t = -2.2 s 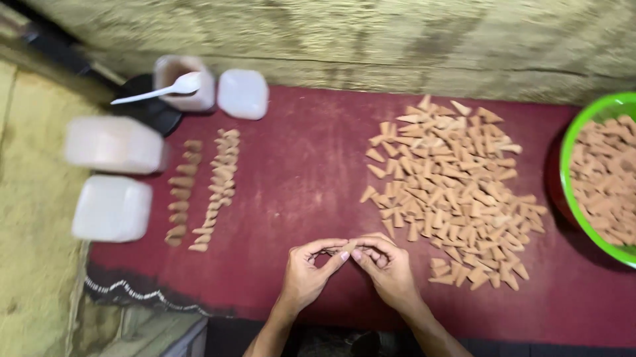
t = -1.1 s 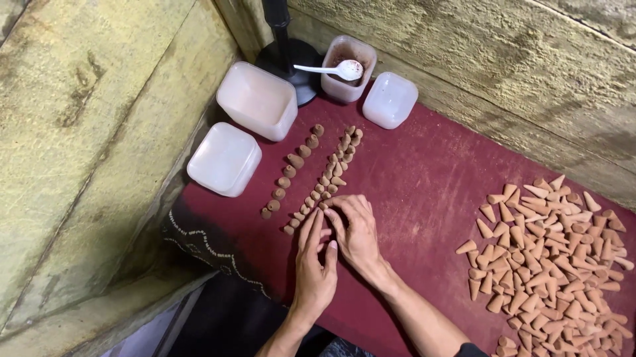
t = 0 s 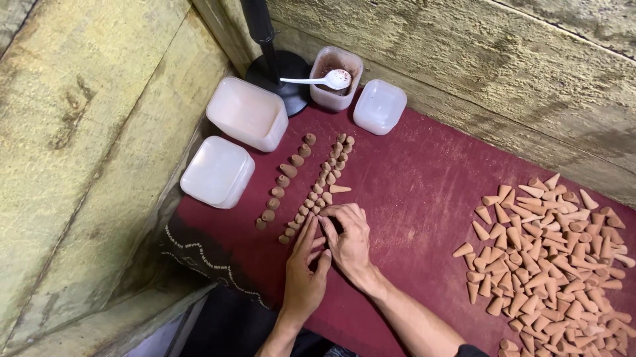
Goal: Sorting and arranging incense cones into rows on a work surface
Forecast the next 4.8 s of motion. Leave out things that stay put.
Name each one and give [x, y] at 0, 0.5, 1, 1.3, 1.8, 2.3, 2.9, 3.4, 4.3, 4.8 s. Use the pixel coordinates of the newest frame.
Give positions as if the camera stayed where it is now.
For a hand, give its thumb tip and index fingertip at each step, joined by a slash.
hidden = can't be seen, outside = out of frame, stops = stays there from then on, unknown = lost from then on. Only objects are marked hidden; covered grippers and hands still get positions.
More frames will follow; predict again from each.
small tan incense cone: [340, 188] [342, 193] [335, 189] [329, 189] [328, 193] stops
right hand: [319, 218]/[323, 213] [347, 199]/[353, 187] [339, 197]/[338, 188] [332, 197]/[332, 186] [337, 196]/[330, 187] [333, 196]/[327, 184] [339, 182]/[339, 173] [340, 175]/[340, 170] [333, 193]/[336, 186] [334, 192]/[338, 186]

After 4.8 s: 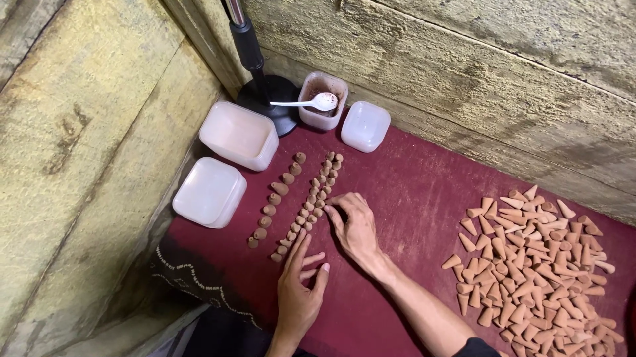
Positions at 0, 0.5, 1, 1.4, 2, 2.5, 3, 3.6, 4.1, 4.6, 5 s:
left hand: [326, 267]/[309, 235] [325, 268]/[310, 235] [325, 268]/[310, 237] [326, 270]/[314, 244] [325, 267]/[316, 244] [325, 267]/[316, 244] [328, 267]/[318, 245] [328, 268]/[320, 245] [328, 267]/[320, 245] [359, 274]/[357, 259] [502, 303]/[498, 304]
right hand: [325, 210]/[328, 204] [324, 220]/[330, 207] [322, 220]/[328, 209] [351, 199]/[345, 188] [342, 162]/[335, 151] [351, 161]/[337, 148] [341, 182]/[339, 170] [338, 179]/[335, 169] [338, 178]/[338, 171] [409, 240]/[410, 233] outside

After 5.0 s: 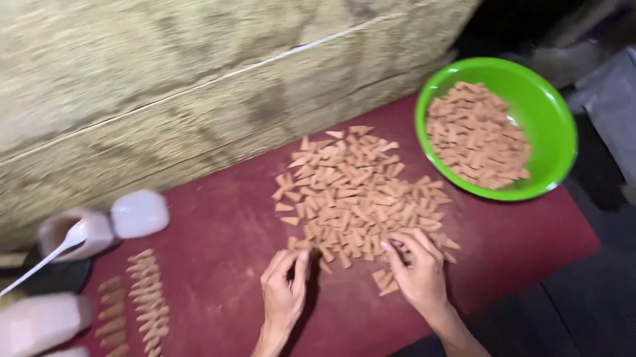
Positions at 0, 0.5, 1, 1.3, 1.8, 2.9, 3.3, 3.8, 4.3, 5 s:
small tan incense cone: hidden hidden [422, 203] [428, 207] [381, 255] [210, 352] outside [157, 353] [153, 346] [150, 346]
left hand: [304, 255]/[309, 255] [337, 192]/[332, 184] [409, 216]/[404, 203] [415, 221]/[409, 207] [383, 260]/[380, 249] [215, 356]/[208, 346] outside/[188, 356] outside outside/[160, 351] outside/[162, 352]
right hand: [383, 243]/[384, 240] [444, 216]/[447, 206] [426, 208]/[425, 199] [428, 211]/[428, 207] [385, 260]/[381, 251] [218, 356]/[216, 347] outside outside/[161, 347] [158, 351]/[159, 336] [157, 354]/[159, 339]

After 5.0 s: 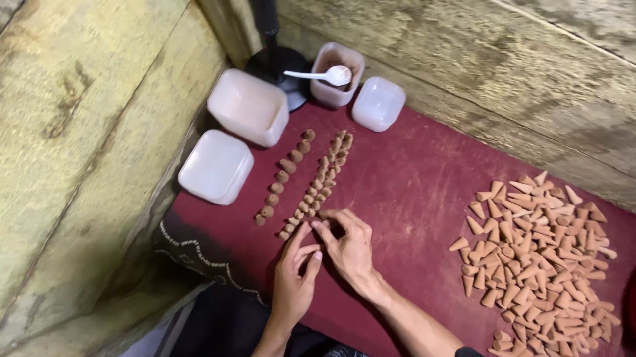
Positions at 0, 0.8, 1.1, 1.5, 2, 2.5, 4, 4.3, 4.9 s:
small tan incense cone: hidden hidden hidden outside outside outside [421, 299] [376, 287] [307, 236]
left hand: [317, 254]/[307, 223] [516, 334]/[521, 321] outside outside/[549, 348] outside outside [416, 305]/[411, 292] [369, 290]/[364, 281] [319, 262]/[304, 235]
right hand: [314, 224]/[320, 214] [536, 344]/[539, 341] outside outside outside outside [425, 307]/[423, 296] [378, 295]/[374, 282] [311, 239]/[309, 229]

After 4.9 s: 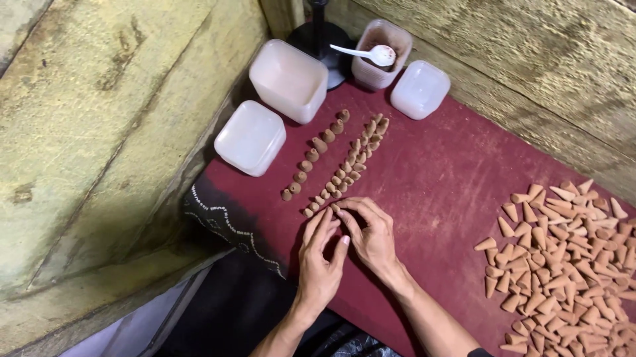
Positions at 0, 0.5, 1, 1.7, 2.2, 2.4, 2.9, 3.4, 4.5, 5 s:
small tan incense cone: hidden hidden hidden hidden hidden hidden hidden outside [582, 346] [482, 301]
left hand: [344, 236]/[331, 208] [341, 233]/[327, 203] [340, 233]/[330, 201] [374, 248]/[369, 225] [497, 313]/[504, 299] [562, 355]/[568, 343] outside [624, 332]/[609, 315] outside/[583, 348] [484, 309]/[484, 301]
right hand: [339, 213]/[338, 203] [337, 207]/[337, 198] [337, 203]/[340, 197] [381, 226]/[382, 221] [513, 323]/[515, 322] outside outside outside outside/[583, 352] [480, 308]/[478, 298]

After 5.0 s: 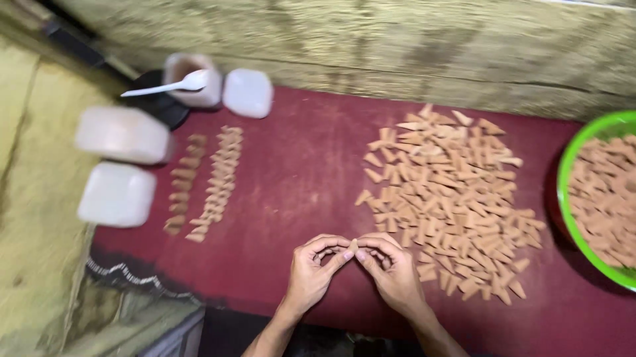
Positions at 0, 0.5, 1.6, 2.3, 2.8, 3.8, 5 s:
small tan incense cone: [354, 246] [255, 240] [209, 228] hidden hidden hidden hidden
small tan incense cone: hidden hidden hidden hidden hidden [462, 135] [362, 266]
left hand: [353, 252]/[352, 245] [251, 248]/[252, 239] [212, 247]/[198, 230] [254, 241]/[249, 233] [416, 183]/[414, 177] [458, 146]/[459, 137] [361, 271]/[362, 265]
right hand: [358, 253]/[354, 245] [257, 244]/[255, 237] [212, 232]/[213, 224] [281, 226]/[283, 224] [439, 197]/[439, 191] [469, 142]/[466, 137] [361, 270]/[361, 265]

